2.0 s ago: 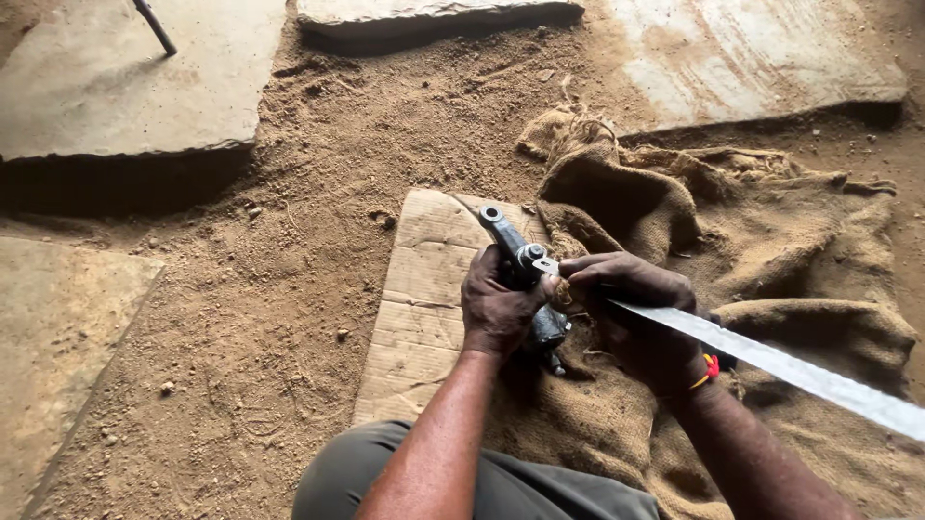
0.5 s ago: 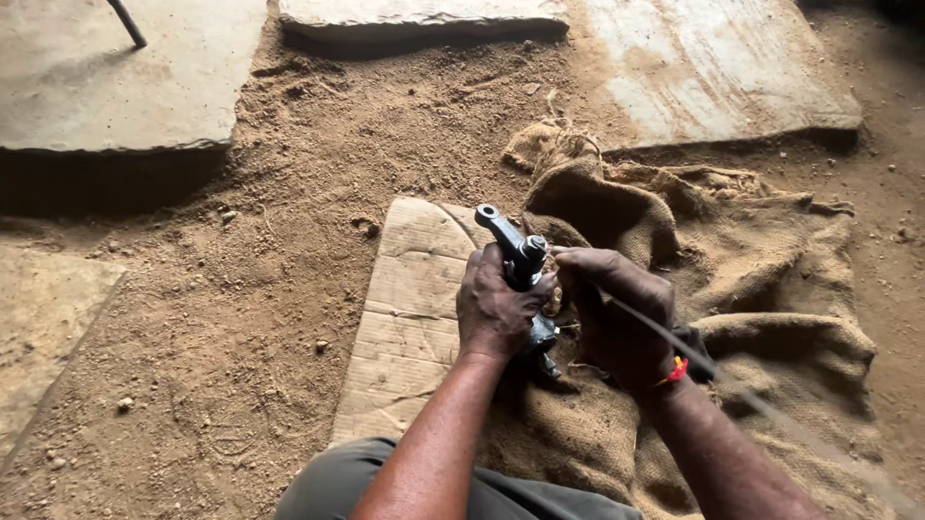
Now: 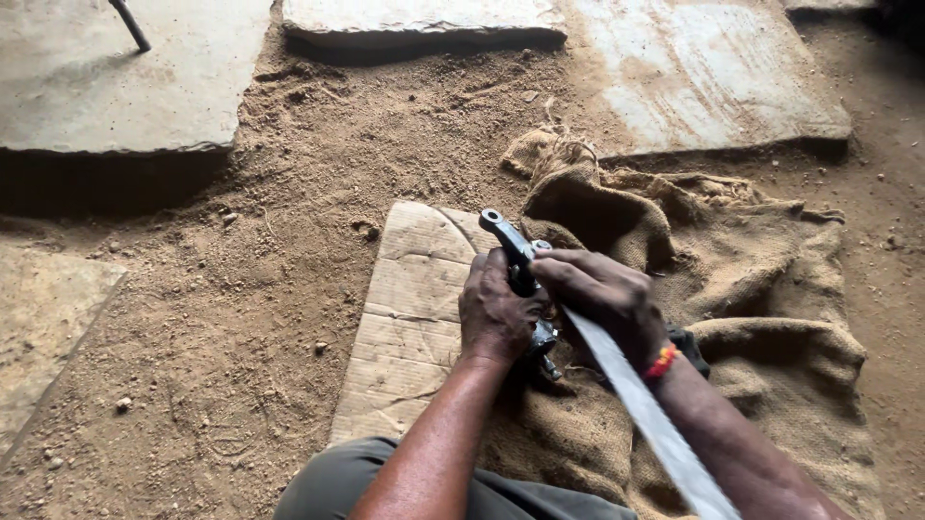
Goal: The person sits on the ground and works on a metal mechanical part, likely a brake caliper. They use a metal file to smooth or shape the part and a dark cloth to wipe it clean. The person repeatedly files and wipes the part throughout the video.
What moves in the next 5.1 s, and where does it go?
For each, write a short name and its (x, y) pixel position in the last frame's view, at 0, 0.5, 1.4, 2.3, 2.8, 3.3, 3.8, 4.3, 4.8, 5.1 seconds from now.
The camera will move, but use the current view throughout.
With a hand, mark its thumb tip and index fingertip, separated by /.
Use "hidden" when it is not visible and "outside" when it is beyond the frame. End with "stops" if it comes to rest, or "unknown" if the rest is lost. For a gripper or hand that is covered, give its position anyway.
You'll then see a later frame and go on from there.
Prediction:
long flat hacksaw blade: (629, 387) (708, 389) (607, 399) (607, 404) (607, 391) (648, 435) (711, 272) (706, 274) (721, 271) (713, 274)
left hand: (541, 282)/(517, 264) (551, 282)/(521, 261) (550, 287)/(524, 263) (552, 287)/(527, 267) (541, 290)/(528, 271) (559, 289)/(518, 270) (550, 302)/(523, 274) (545, 301)/(521, 273) stops
right hand: (549, 283)/(535, 264) (574, 296)/(569, 283) (552, 310)/(543, 284) (555, 316)/(545, 294) (550, 283)/(544, 256) (642, 317)/(644, 307) (599, 248)/(599, 244) (586, 253)/(587, 250) stops

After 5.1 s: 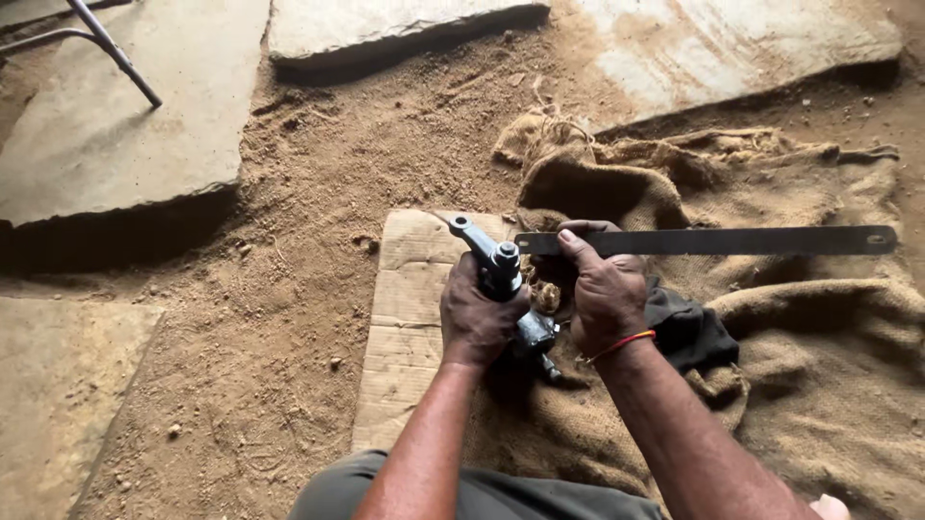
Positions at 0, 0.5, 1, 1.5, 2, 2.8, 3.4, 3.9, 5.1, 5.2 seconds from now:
dark metal mechanical part with lever arm: (509, 289) (505, 286) (512, 286) (510, 284) (520, 282) (528, 292) (516, 288) (511, 288) (537, 300) (542, 297)
long flat hacksaw blade: (702, 241) (723, 262) (726, 285) (734, 287) (743, 316) (749, 279) (738, 292) (721, 313) (650, 314) (644, 330)
left hand: (530, 287)/(502, 267) (525, 288)/(497, 267) (528, 286)/(502, 266) (539, 284)/(507, 261) (549, 278)/(477, 243) (542, 291)/(515, 259) (539, 297)/(518, 258) (542, 306)/(523, 263) (563, 298)/(528, 260) (566, 295)/(527, 265)
right hand: (565, 232)/(568, 228) (553, 266)/(551, 263) (575, 246)/(579, 238) (559, 255)/(572, 249) (585, 263)/(594, 255) (598, 252)/(594, 245) (579, 254)/(574, 249) (554, 258)/(555, 253) (637, 281)/(625, 282) (628, 293)/(622, 295)

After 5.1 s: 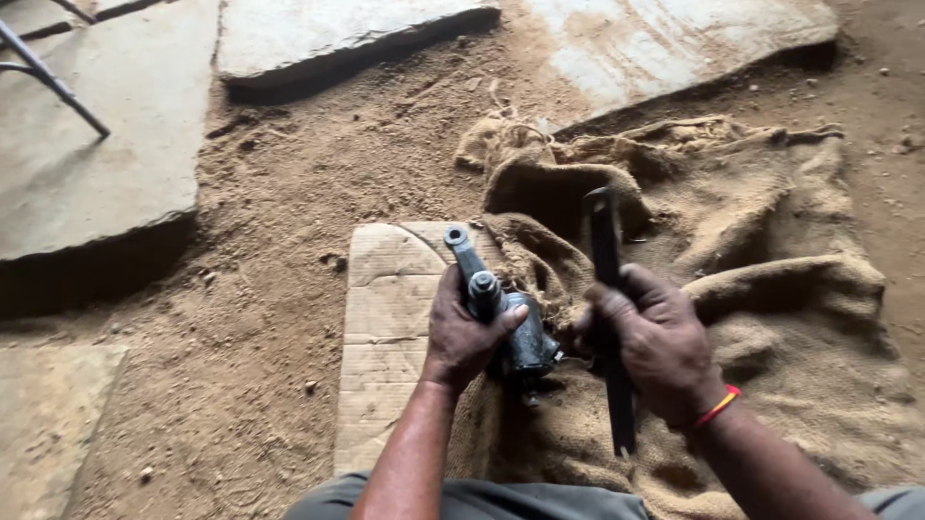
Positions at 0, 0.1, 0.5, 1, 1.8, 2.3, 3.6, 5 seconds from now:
dark metal mechanical part with lever arm: (503, 313) (507, 310) (508, 308) (505, 303) (512, 303) (509, 302) (512, 300) (519, 296)
long flat hacksaw blade: (611, 321) (606, 337) (581, 312) (592, 388) (607, 363) (619, 371) (556, 442) (602, 300)
left hand: (528, 310)/(492, 274) (531, 306)/(491, 279) (523, 297)/(490, 274) (517, 290)/(491, 266) (530, 296)/(498, 266) (532, 299)/(497, 269) (532, 286)/(490, 271) (538, 288)/(492, 261)
right hand: (596, 289)/(585, 291) (588, 302)/(583, 303) (553, 290)/(551, 260) (516, 293)/(498, 265) (512, 298)/(494, 253) (527, 287)/(520, 259) (519, 291)/(517, 246) (543, 279)/(520, 265)

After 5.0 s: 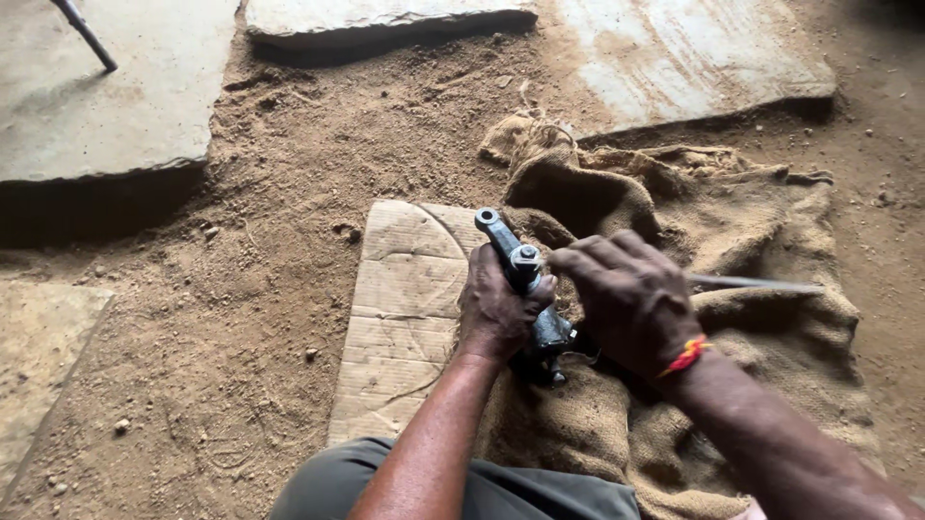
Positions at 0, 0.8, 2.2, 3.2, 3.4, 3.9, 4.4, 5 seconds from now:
dark metal mechanical part with lever arm: (532, 289) (528, 292) (544, 329) (496, 267) (497, 254) (534, 273) (499, 251) (520, 271)
long flat hacksaw blade: (694, 280) (830, 370) (778, 359) stops
dark wiping cloth: (665, 337) (665, 337) (501, 245) (525, 284) (520, 288) (448, 331) (491, 296) (525, 234)
left hand: (552, 283)/(508, 252) (546, 275)/(501, 249) (532, 288)/(518, 264) (518, 273)/(501, 260) (521, 271)/(504, 265) (514, 297)/(486, 276) (539, 295)/(506, 245) (523, 282)/(481, 244)
right hand: (576, 270)/(555, 254) (692, 301)/(678, 289) (529, 223)/(540, 216) (515, 251)/(518, 219) (540, 294)/(551, 241) (458, 328)/(441, 285) (514, 306)/(498, 279) (540, 241)/(519, 213)

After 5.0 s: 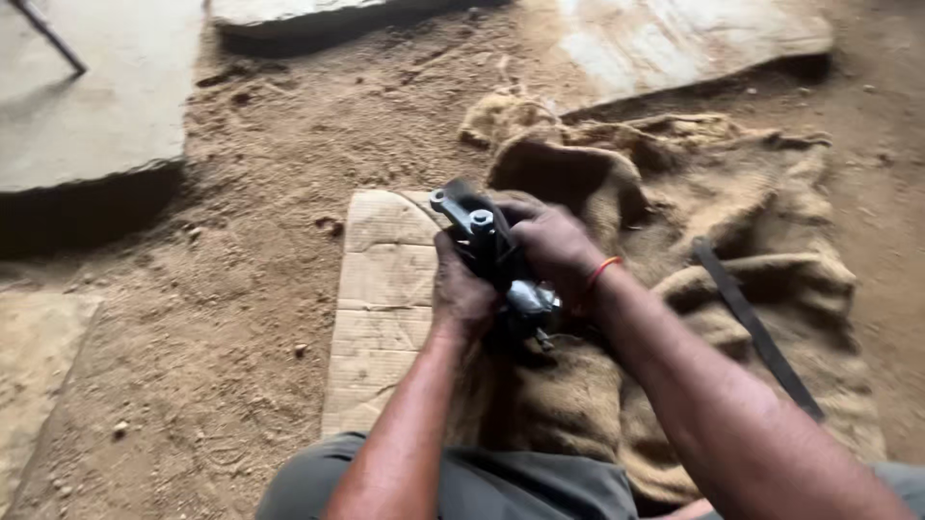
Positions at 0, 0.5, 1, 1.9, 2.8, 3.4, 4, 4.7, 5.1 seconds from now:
dark metal mechanical part with lever arm: (499, 264) (486, 279) (480, 274) (470, 256) (482, 270) (469, 269) (476, 287) (483, 303) (472, 331)
dark wiping cloth: (496, 228) (485, 257) (491, 260) (448, 287) (592, 297) (487, 291) (498, 212) (526, 358) (512, 378)
left hand: (502, 276)/(457, 240) (485, 258)/(459, 230) (498, 274)/(454, 233) (488, 280)/(483, 268) (483, 246)/(453, 234) (459, 239)/(460, 239) (481, 247)/(455, 255) (476, 273)/(474, 277) (468, 307)/(446, 312)
right hand: (515, 233)/(492, 205) (507, 262)/(482, 240) (520, 281)/(493, 246) (499, 325)/(467, 282) (586, 309)/(563, 285) (495, 329)/(500, 313) (534, 239)/(527, 216) (585, 361)/(561, 331) (517, 351)/(513, 368)

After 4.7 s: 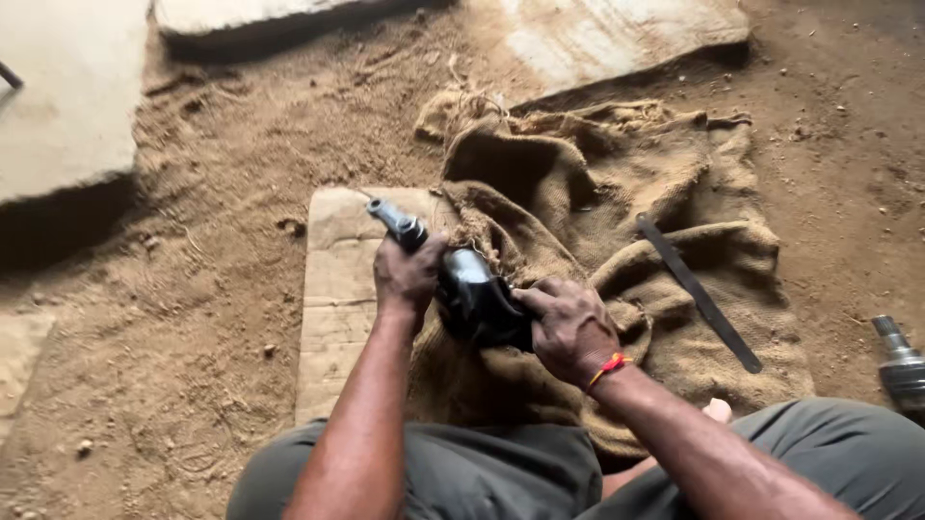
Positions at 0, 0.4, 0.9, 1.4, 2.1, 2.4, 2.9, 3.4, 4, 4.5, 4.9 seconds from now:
dark metal mechanical part with lever arm: (448, 267) (434, 289) (477, 227) (537, 337) (534, 323) (525, 319) (531, 322) (529, 322) (529, 315) (584, 278) (578, 271)
dark wiping cloth: (488, 313) (482, 338) (576, 268) (593, 353) (595, 330) (599, 295) (603, 302) (608, 299) (575, 312) (612, 279) (614, 271)
left hand: (440, 240)/(439, 244) (429, 267)/(410, 273) (448, 238)/(435, 210) (471, 254)/(403, 221) (530, 361)/(484, 296) (524, 355)/(483, 290) (527, 361)/(488, 318) (526, 361)/(484, 317) (530, 358)/(492, 313) (581, 318)/(545, 289) (574, 289)/(550, 293)
right hand: (541, 312)/(519, 287) (484, 311)/(483, 329) (587, 257)/(574, 238) (575, 304)/(573, 295) (591, 251)/(591, 227) (547, 286)/(552, 256) (555, 247)/(565, 229) (549, 248)/(557, 232) (548, 240)/(555, 227) (630, 219)/(624, 217) (644, 213)/(637, 220)

